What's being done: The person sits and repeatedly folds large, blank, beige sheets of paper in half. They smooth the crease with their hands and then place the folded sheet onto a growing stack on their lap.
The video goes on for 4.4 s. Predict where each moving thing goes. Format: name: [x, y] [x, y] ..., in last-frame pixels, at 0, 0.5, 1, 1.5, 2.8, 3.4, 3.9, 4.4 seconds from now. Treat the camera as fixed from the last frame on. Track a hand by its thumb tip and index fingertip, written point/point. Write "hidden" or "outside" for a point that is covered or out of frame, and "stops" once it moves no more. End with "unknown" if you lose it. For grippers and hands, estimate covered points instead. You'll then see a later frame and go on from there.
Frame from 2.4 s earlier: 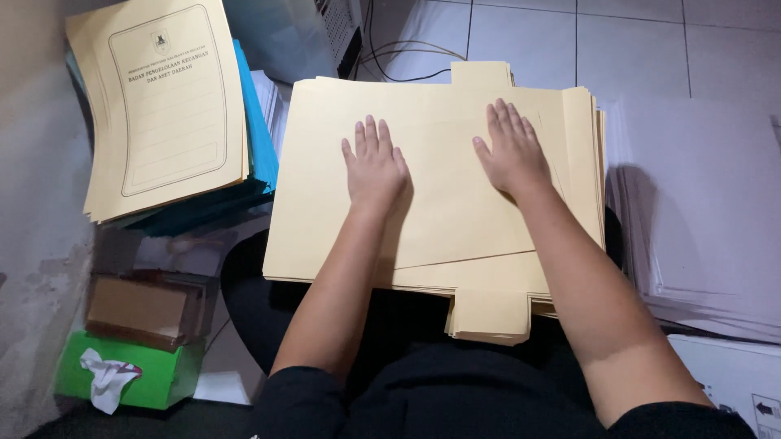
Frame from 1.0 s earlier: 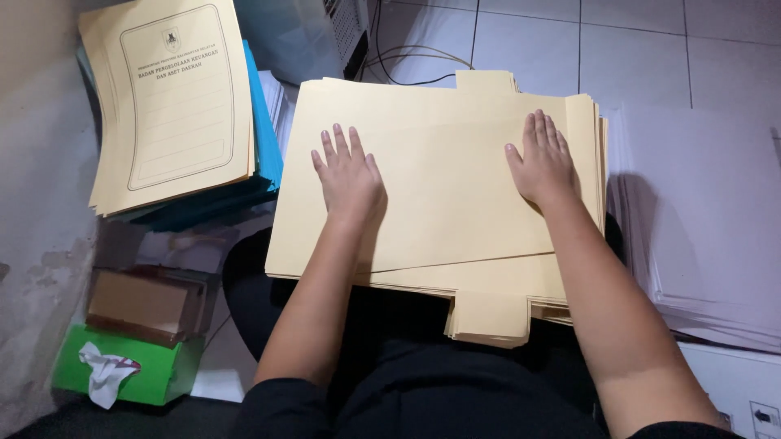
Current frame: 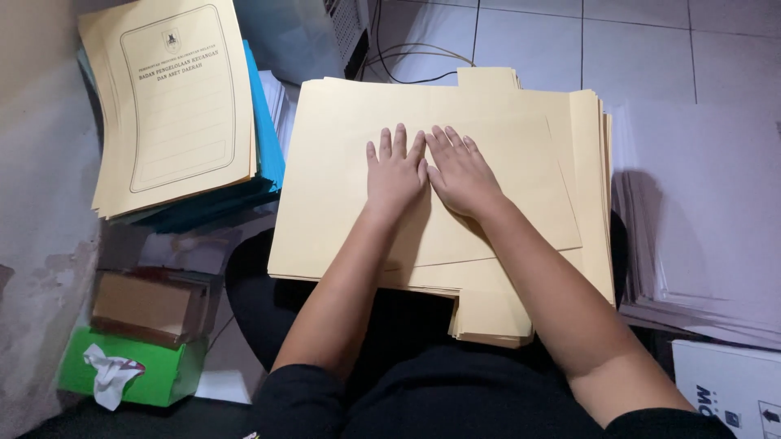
beige paper folder: [470, 191] [458, 195] [465, 195] [451, 198] [453, 196] [464, 203] [476, 208] [540, 151]
left hand: [427, 161]/[421, 135] [376, 177]/[354, 151] [440, 234]/[436, 198] [369, 144]/[354, 120] [359, 144]/[337, 124] [406, 264]/[395, 228] [440, 295]/[407, 235] [391, 278]/[400, 284]
right hand: [428, 170]/[428, 139] [529, 168]/[552, 142] [452, 229]/[460, 190] [498, 141]/[517, 114] [509, 147]/[538, 122] [541, 235]/[575, 213] [607, 219]/[599, 201] [533, 245]/[540, 229]

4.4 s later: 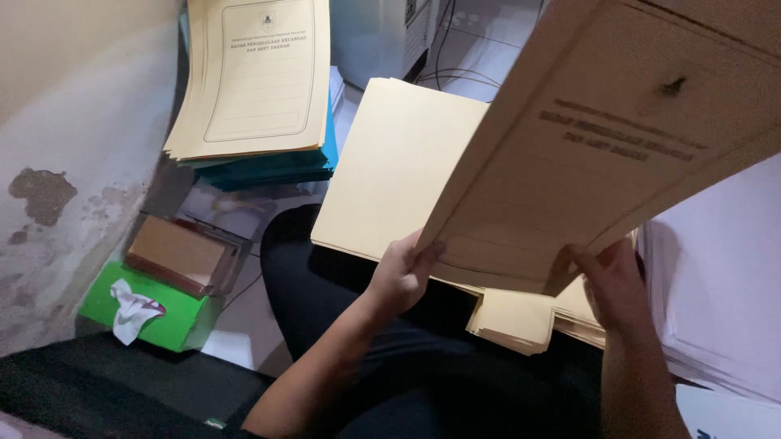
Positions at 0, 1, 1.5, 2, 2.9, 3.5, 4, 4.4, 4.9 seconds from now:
beige paper folder: [604, 146] [261, 60] [256, 76] stops
beige paper folder: [397, 165] [397, 165] [397, 165] [397, 165] [506, 188] stops
left hand: [441, 244]/[446, 253] [235, 134]/[233, 142] [401, 206]/[408, 214] [486, 264]/[488, 259] [476, 307]/[499, 259] [476, 276]/[500, 255] [467, 264]/[492, 248] [487, 267]/[494, 246] [500, 290]/[505, 269]
right hand: [569, 245]/[576, 232] [482, 214]/[477, 203] [534, 302]/[491, 320] unknown

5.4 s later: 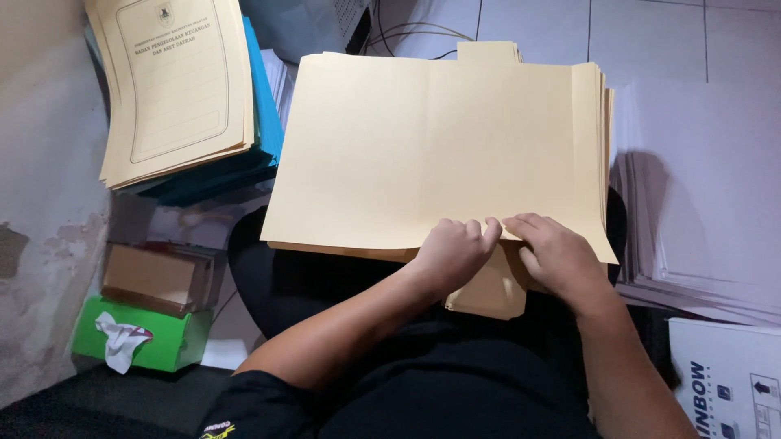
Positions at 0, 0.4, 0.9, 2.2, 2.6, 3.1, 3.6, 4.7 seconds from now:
beige paper folder: [433, 152] [425, 143] [351, 151] [346, 154] [344, 155] [342, 151] [345, 156] [478, 175]
left hand: [473, 242]/[485, 224] [472, 229]/[476, 220] [407, 249]/[417, 227] [450, 254]/[472, 232] [449, 254]/[471, 233] [449, 251]/[472, 230] [449, 252]/[471, 230] [346, 182]/[348, 153]
right hand: [521, 251]/[504, 227] [509, 251]/[488, 222] [513, 247]/[532, 207] [473, 176]/[485, 144] [474, 101]/[487, 76] [471, 215]/[482, 179] [473, 89]/[487, 65] [589, 180]/[604, 167]

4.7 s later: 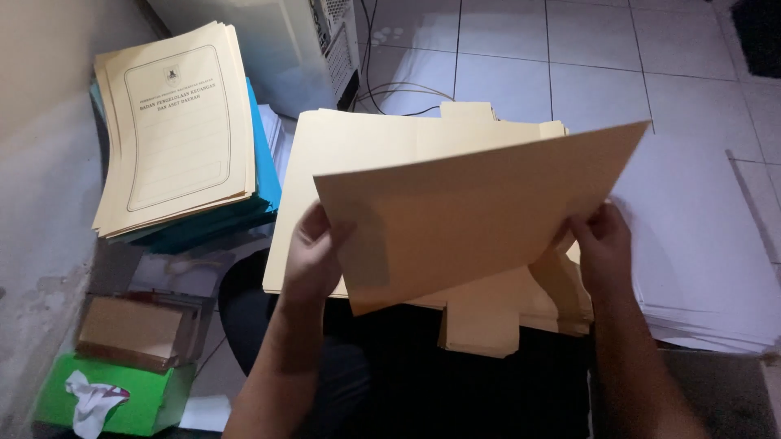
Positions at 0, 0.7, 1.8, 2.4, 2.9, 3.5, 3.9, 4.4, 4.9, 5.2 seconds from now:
beige paper folder: [470, 217] [445, 210] [444, 210] [441, 211] [442, 212] [438, 210] [440, 207] [437, 208] [442, 205] [446, 211]
left hand: [353, 226]/[353, 199] [428, 228]/[418, 198] [386, 200]/[365, 176] [420, 199]/[395, 171] [361, 176]/[347, 155] [399, 218]/[394, 193] [399, 178]/[391, 155] [361, 231]/[337, 206] [421, 217]/[406, 189] [394, 178]/[381, 153]
right hand: [567, 219]/[579, 208] [453, 226]/[459, 200] [495, 189]/[508, 164] [448, 183]/[463, 157] [477, 161]/[491, 138] [472, 205]/[487, 178] [435, 175]/[436, 149] [515, 226]/[531, 198] [441, 236]/[451, 198] [437, 183]/[457, 156]

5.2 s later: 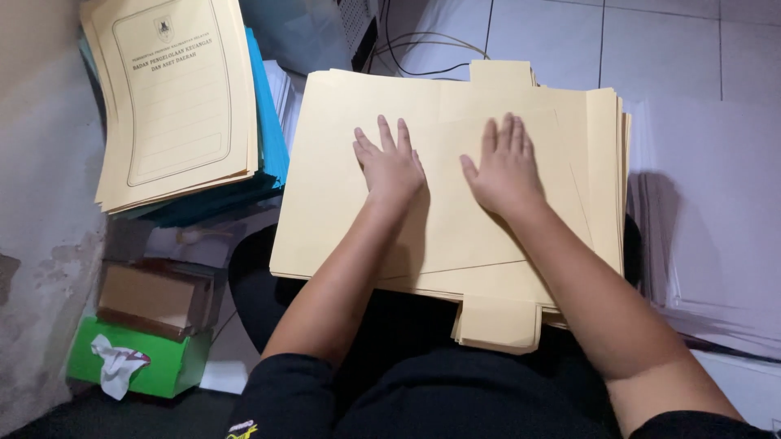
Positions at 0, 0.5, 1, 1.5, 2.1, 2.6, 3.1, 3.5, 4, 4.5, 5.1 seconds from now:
beige paper folder: [470, 195] [474, 197] [462, 200] [463, 203] [466, 210] [462, 234] [457, 238] [588, 175] [442, 191] [275, 108] [154, 116]
left hand: [414, 156]/[401, 126] [371, 163]/[353, 138] [377, 186]/[353, 160] [383, 188]/[363, 160] [390, 130]/[363, 110] [380, 192]/[371, 173] [359, 314]/[387, 282] [414, 319]/[435, 293] [309, 285]/[365, 250] [299, 210]/[302, 205] [191, 180]/[232, 190]
right hand: [463, 164]/[488, 132] [535, 148]/[564, 119] [487, 217]/[510, 186] [411, 145]/[416, 115] [537, 236]/[568, 205] [544, 243]/[579, 216] [613, 220]/[582, 210] [547, 252]/[533, 234] [501, 225]/[497, 207] [452, 217]/[452, 206] [449, 225]/[447, 214]

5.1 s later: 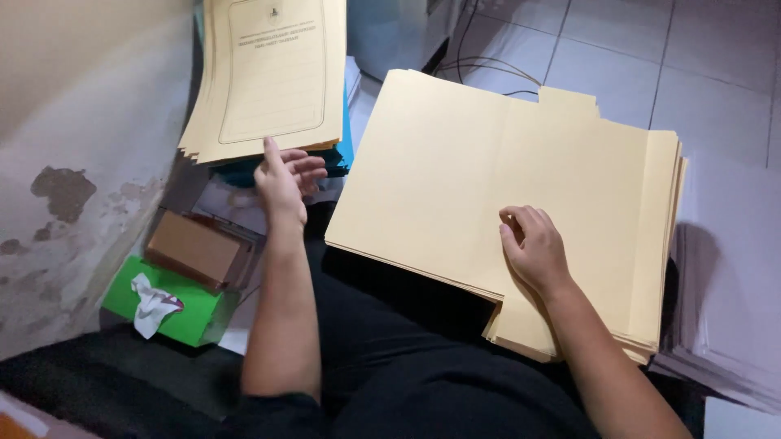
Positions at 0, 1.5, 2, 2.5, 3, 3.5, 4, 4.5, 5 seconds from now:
beige paper folder: [276, 71] [306, 107] stops
beige paper folder: [488, 195] [535, 203] [529, 202] [525, 201] [533, 198] [535, 196] [526, 193] [532, 195] [536, 194]
left hand: [280, 137]/[309, 156] [507, 316]/[512, 278] [510, 298]/[510, 279] [508, 291]/[507, 274] [505, 287]/[509, 270] [514, 283]/[521, 266] [496, 273]/[517, 264] [488, 267]/[515, 261] [490, 270]/[514, 260]
right hand: [502, 225]/[501, 214] [566, 310]/[566, 313] [566, 298]/[566, 305] [561, 312]/[561, 287] [562, 331]/[563, 321] [515, 288]/[525, 265] [517, 273]/[536, 240] [509, 268]/[530, 234] [505, 269]/[529, 235]

